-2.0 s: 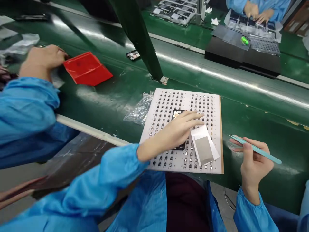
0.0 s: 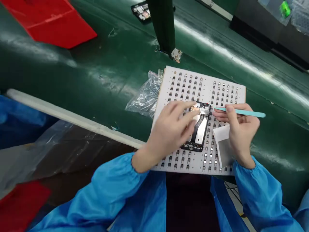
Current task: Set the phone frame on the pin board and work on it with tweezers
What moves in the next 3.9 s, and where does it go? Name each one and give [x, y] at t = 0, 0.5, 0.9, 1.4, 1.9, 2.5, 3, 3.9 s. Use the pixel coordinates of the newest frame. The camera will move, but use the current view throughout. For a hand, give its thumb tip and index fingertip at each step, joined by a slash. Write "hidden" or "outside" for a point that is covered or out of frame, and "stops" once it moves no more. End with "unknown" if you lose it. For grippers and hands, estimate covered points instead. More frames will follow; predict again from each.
light blue tweezers: [240, 112] [227, 108] [227, 109] [227, 109] [227, 112] [223, 115] [222, 116] [253, 127]
left hand: [195, 123]/[203, 116] [192, 111]/[202, 106] [193, 111]/[203, 105] [193, 111]/[204, 105] [192, 111]/[204, 106] [193, 112]/[203, 106] [193, 112]/[204, 106] [197, 117]/[204, 102]
right hand: [228, 106]/[227, 111] [217, 102]/[218, 108] [218, 102]/[218, 108] [219, 103]/[217, 109] [216, 107]/[216, 111] [214, 110]/[212, 113] [213, 111]/[211, 113] [242, 119]/[239, 116]

